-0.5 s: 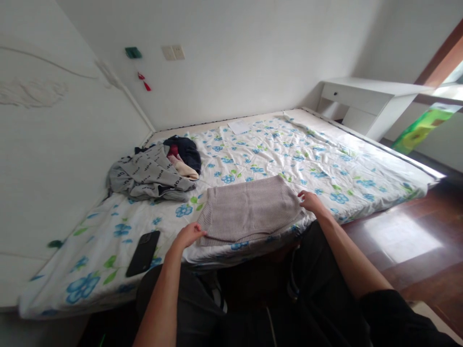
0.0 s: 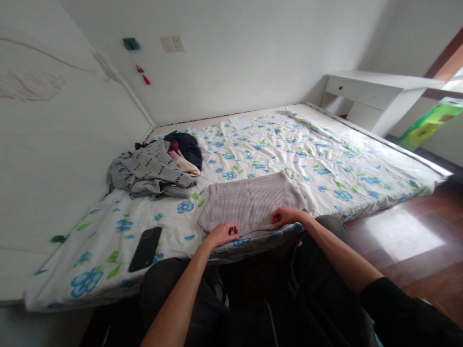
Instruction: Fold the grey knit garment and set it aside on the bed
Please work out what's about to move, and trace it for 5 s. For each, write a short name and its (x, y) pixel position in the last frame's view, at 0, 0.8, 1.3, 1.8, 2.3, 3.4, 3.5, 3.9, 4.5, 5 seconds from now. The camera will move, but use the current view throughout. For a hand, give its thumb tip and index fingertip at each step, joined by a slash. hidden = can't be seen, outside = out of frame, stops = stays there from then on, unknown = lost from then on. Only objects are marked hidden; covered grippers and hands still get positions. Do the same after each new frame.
left hand: (240, 238)/(237, 236) (234, 229)/(233, 232) (225, 195)/(222, 188) (225, 196)/(218, 190) (224, 197)/(219, 191) (225, 195)/(218, 190) (225, 195)/(218, 190) (225, 196)/(217, 190) (226, 196)/(218, 190) (212, 187)/(209, 185)
right hand: (277, 230)/(273, 226) (272, 228)/(277, 225) (271, 229)/(275, 226) (249, 200)/(249, 200) (225, 196)/(223, 190) (280, 178)/(283, 177) (279, 177)/(281, 178) (280, 176)/(283, 179) (282, 181)/(287, 183) (280, 174)/(283, 177)

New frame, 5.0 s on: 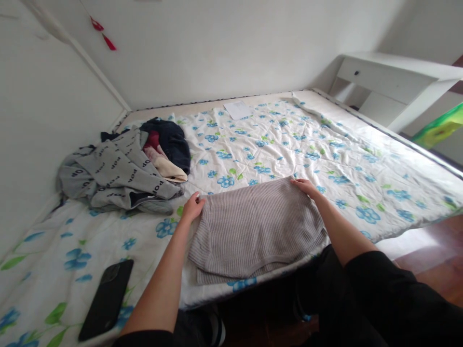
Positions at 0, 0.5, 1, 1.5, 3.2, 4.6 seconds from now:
left hand: (205, 199)/(201, 194) (201, 197)/(196, 198) (224, 226)/(220, 211) (212, 213)/(206, 203) (215, 214)/(214, 200) (218, 239)/(217, 204)
right hand: (291, 181)/(292, 184) (293, 176)/(295, 179) (288, 180)/(293, 177) (260, 191)/(261, 179) (215, 219)/(219, 205) (219, 234)/(215, 206)

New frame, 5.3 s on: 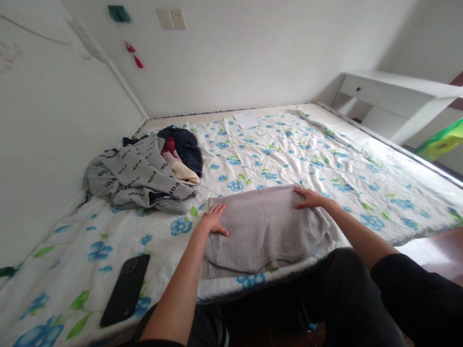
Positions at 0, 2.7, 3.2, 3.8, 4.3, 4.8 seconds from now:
left hand: (226, 236)/(227, 204) (224, 265)/(209, 267) (216, 271)/(207, 275) (216, 263)/(212, 265) (256, 274)/(256, 270) (255, 276)/(255, 276)
right hand: (295, 206)/(292, 190) (319, 226)/(327, 227) (328, 240)/(330, 233) (331, 229)/(329, 223) (294, 266)/(289, 258) (300, 266)/(297, 266)

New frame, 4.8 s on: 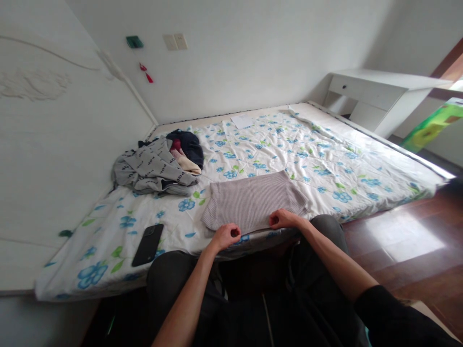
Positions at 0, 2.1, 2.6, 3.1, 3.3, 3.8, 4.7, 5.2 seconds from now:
grey ribbed knit garment: (252, 202) (334, 146) (346, 178) stops
grey sweater with POP lettering: (152, 168) (152, 168) (152, 168) (152, 168) (152, 168) (152, 168) (201, 193) (228, 207)
left hand: (240, 235)/(240, 236) (282, 132)/(277, 134) (275, 198)/(269, 199) (196, 218)/(194, 219) (196, 214)/(198, 213) (185, 179)/(191, 171) unknown
right hand: (274, 228)/(272, 228) (405, 122)/(396, 132) (396, 190)/(402, 195) (271, 176)/(270, 177) (246, 218)/(245, 213) (245, 220)/(241, 216) (235, 207)/(233, 197) unknown

